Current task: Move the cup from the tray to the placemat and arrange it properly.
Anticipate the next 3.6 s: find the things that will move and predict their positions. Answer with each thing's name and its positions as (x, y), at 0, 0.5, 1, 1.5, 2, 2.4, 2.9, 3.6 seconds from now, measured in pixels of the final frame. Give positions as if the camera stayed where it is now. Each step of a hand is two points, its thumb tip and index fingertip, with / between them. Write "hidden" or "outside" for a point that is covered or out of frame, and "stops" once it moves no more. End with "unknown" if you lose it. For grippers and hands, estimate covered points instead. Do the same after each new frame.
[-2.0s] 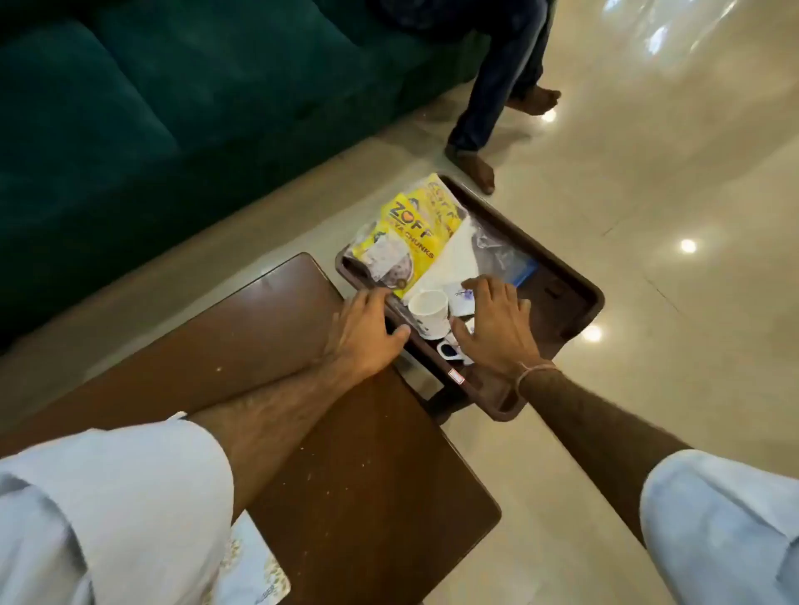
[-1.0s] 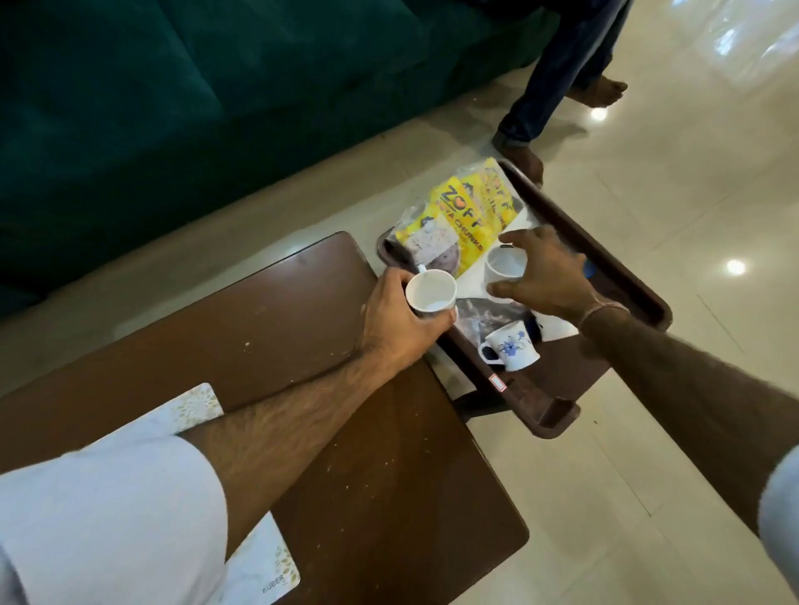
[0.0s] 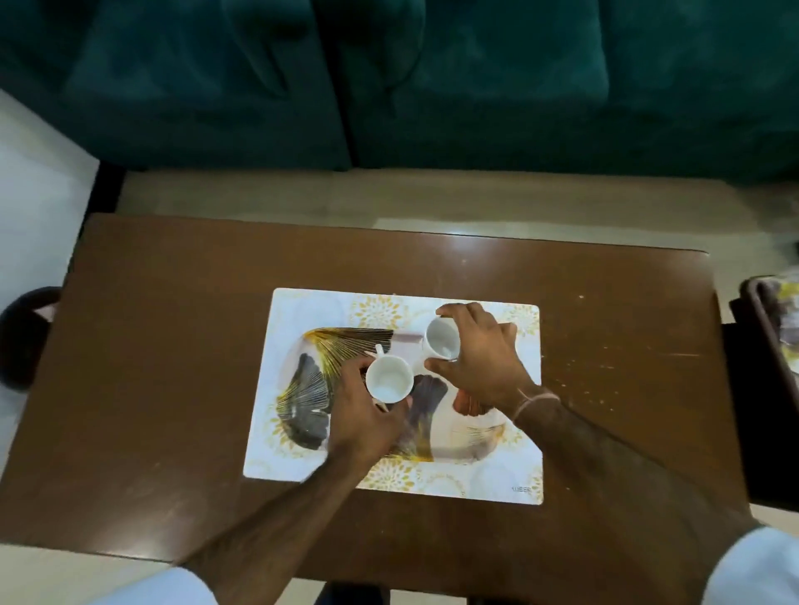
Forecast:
white cup with blue flowers: (390, 379) (370, 412) stops
white cup with blue flowers: (442, 338) (385, 352) (379, 360) (372, 366) (368, 372) (368, 366) (381, 364) (381, 364)
left hand: (415, 397)/(375, 361) (408, 419)/(347, 402) (394, 425)/(343, 386) (394, 421)/(333, 386) (393, 422)/(335, 389) (386, 420)/(328, 392) (480, 352)/(471, 319) outside
right hand: (423, 362)/(439, 314) (355, 361)/(401, 326) (381, 390)/(387, 338) (382, 363)/(398, 330) (379, 357)/(337, 334) (379, 365)/(347, 331) (551, 328)/(552, 306) outside

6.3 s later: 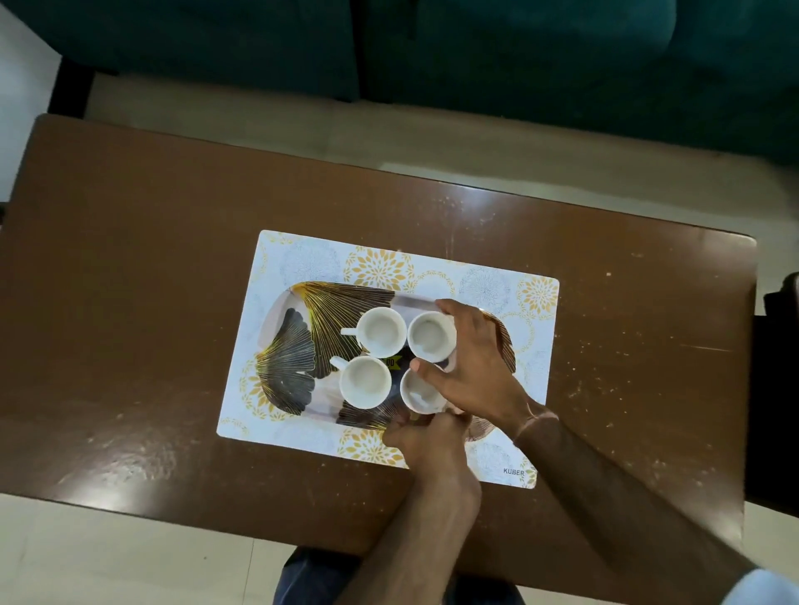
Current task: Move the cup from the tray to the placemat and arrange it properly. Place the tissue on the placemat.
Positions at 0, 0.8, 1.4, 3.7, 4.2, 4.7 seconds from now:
white cup with blue flowers: (381, 332) (379, 330) (367, 323) hidden hidden (366, 323)
white cup with blue flowers: (422, 390) (416, 385) (407, 384) hidden hidden (411, 384)
white cup with blue flowers: (432, 336) (425, 332) (414, 332) hidden hidden (415, 332)
folded white tissue: (798, 324) hidden hidden outside outside outside
left hand: (464, 417)/(422, 405) (381, 360)/(384, 340) (369, 369)/(375, 334) outside outside outside
right hand: (416, 365)/(438, 308) (422, 370)/(420, 346) (409, 386)/(409, 344) outside outside outside

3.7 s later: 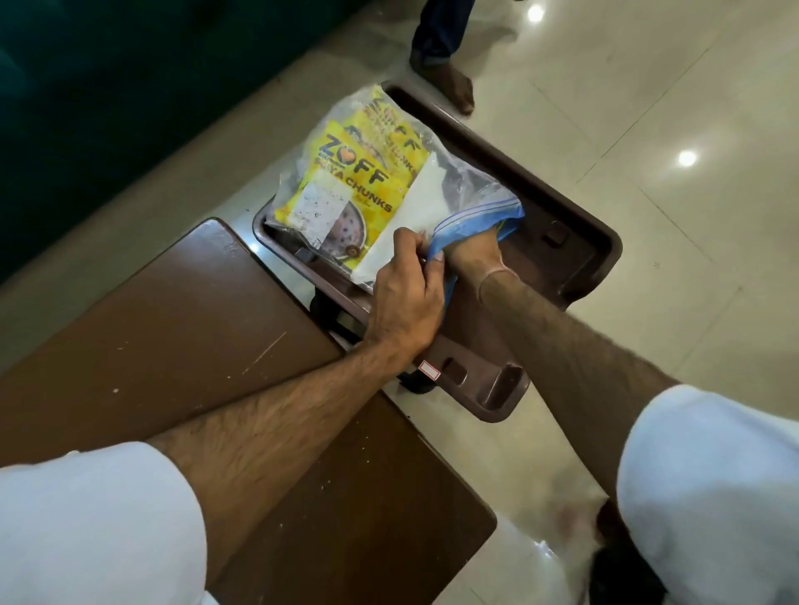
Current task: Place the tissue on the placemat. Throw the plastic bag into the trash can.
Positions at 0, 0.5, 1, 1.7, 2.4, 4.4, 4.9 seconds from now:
folded white tissue: (412, 215) (516, 302) (326, 505) outside outside hidden outside
clear zip bag with blue seal: (393, 193) (405, 199) (426, 200) (426, 200) (426, 200) (410, 207) (340, 216)
yellow Zoff snack bag: (340, 196) (340, 196) (340, 196) (340, 196) (340, 196) (342, 187) (458, 291)
yellow Zoff snack bag: (385, 135) (385, 135) (385, 135) hidden hidden (384, 143) (468, 212)
left hand: (439, 248)/(423, 249) (466, 276)/(432, 264) (327, 495)/(322, 474) outside outside (314, 160)/(317, 162) (198, 159)/(202, 164)
right hand: (433, 235)/(445, 218) (521, 297)/(522, 276) (318, 442)/(341, 396) outside/(116, 588) outside/(100, 568) (344, 184)/(320, 196) (446, 253)/(423, 236)

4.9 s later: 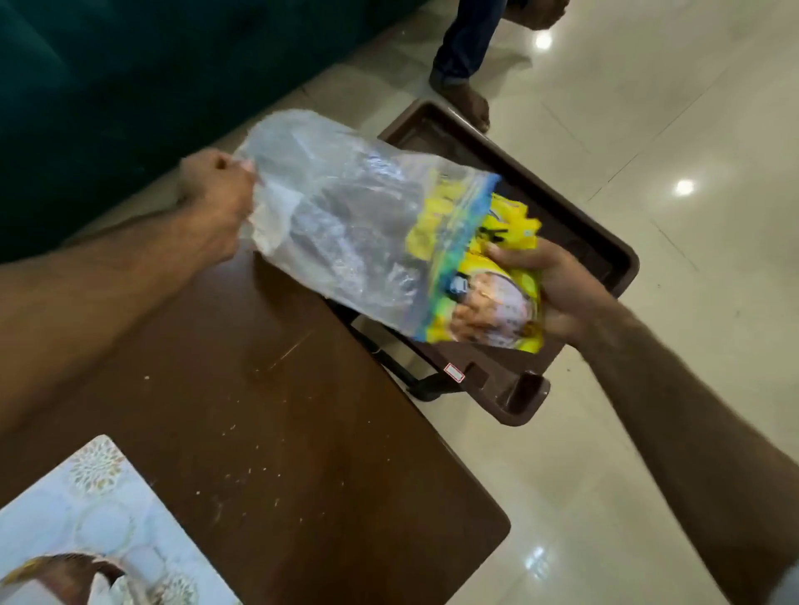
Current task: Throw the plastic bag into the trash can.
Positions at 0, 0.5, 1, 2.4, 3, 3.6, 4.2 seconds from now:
clear zip bag with blue seal: (362, 222) (339, 240) (367, 263) hidden hidden outside outside
yellow Zoff snack bag: (489, 297) (506, 315) stops
yellow Zoff snack bag: (502, 222) (518, 235) stops
left hand: (245, 159)/(249, 164) (214, 237)/(187, 243) (302, 303)/(293, 298) unknown
right hand: (483, 260)/(458, 243) (505, 247)/(567, 212) (335, 195)/(349, 184) unknown

